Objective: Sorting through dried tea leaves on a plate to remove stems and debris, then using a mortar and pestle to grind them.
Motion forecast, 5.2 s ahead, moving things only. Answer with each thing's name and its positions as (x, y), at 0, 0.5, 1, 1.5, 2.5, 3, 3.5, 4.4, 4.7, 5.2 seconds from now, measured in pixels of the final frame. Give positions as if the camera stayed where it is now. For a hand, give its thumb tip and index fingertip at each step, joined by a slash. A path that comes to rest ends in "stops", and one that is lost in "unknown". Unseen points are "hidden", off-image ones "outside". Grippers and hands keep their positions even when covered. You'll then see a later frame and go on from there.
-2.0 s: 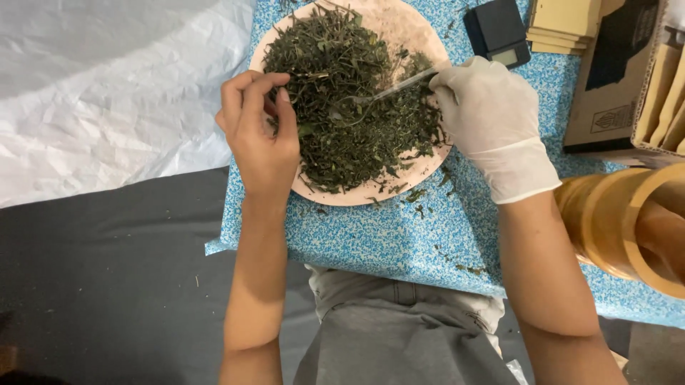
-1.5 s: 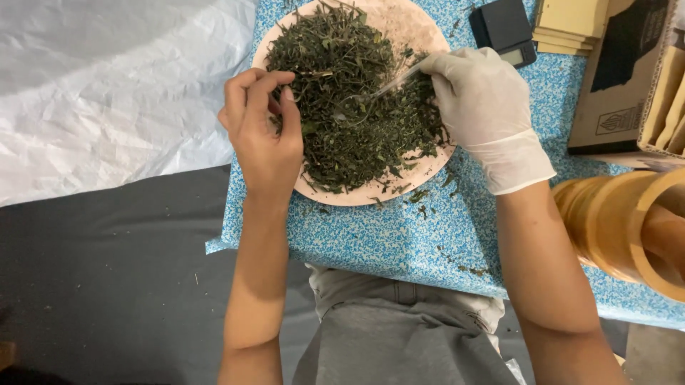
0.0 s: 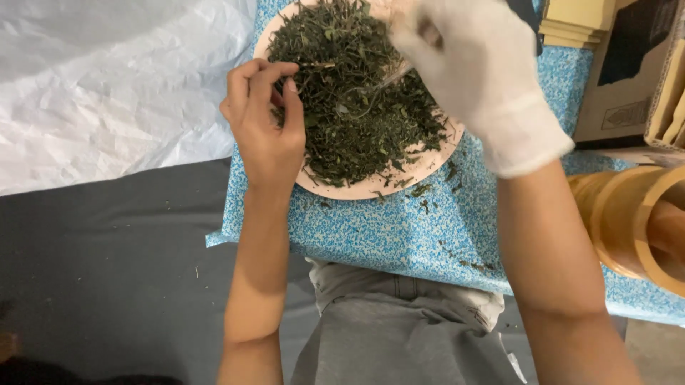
right hand: (401, 29)/(411, 50) (426, 141)/(460, 126) (450, 128)/(459, 141) (392, 58)/(398, 76) (381, 152)/(380, 107) (400, 136)/(381, 122) (410, 139)/(412, 101) (423, 83)/(428, 88) (376, 43)/(375, 25) (379, 162)/(381, 113)

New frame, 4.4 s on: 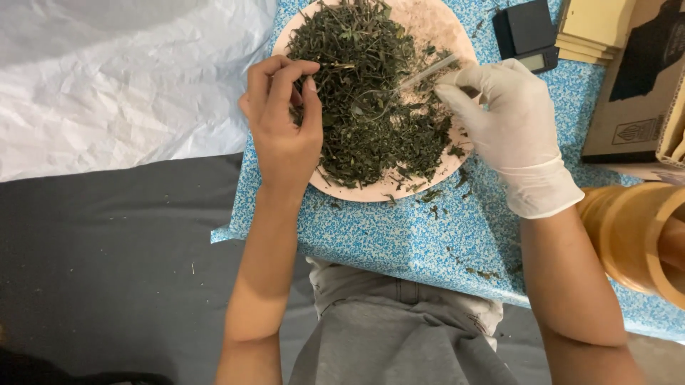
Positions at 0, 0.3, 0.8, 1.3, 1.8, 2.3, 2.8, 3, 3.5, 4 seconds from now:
handful of dried tea leaves: hidden hidden hidden hidden hidden hidden (420, 138) (420, 138) (422, 136) (402, 130)
right hand: (441, 89)/(446, 94) (401, 46)/(401, 29) (391, 165)/(397, 116) (406, 153)/(404, 126) (390, 150)/(405, 147) (402, 73)/(409, 37) (419, 158)/(409, 116) (419, 165)/(412, 108) (407, 156)/(411, 98) (415, 153)/(396, 126)

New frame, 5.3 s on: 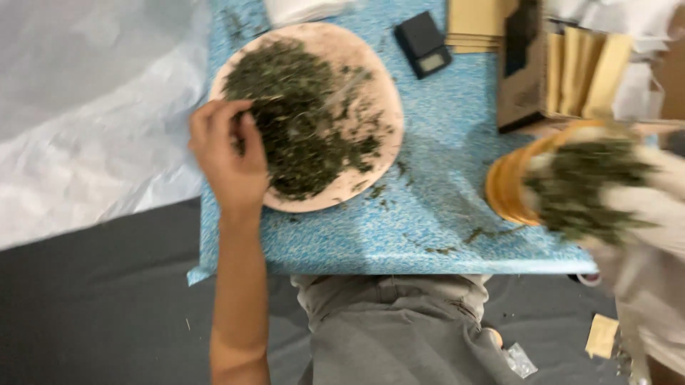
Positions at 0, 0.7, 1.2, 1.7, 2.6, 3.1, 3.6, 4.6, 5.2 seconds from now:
handful of dried tea leaves: (586, 187) (653, 180) (606, 175) (606, 175) (606, 175) (606, 175) (606, 175) hidden hidden
small clump of dried tea leaves: hidden hidden hidden (355, 151) (324, 151) (426, 215) outside hidden hidden
left hand: (237, 116)/(249, 102) (213, 115)/(214, 102) (224, 94)/(228, 73) (237, 70)/(243, 55) (235, 76)/(237, 57) (237, 73)/(245, 59) (291, 103)/(289, 96) (474, 190)/(490, 173) (449, 192)/(461, 174)
right hand: (649, 186)/(615, 143) (668, 197)/(666, 171) (644, 202)/(642, 183) (444, 253)/(439, 242) (343, 160)/(323, 145) (430, 224)/(419, 212) (663, 248)/(679, 227) (601, 214)/(618, 235) (627, 208)/(607, 204)

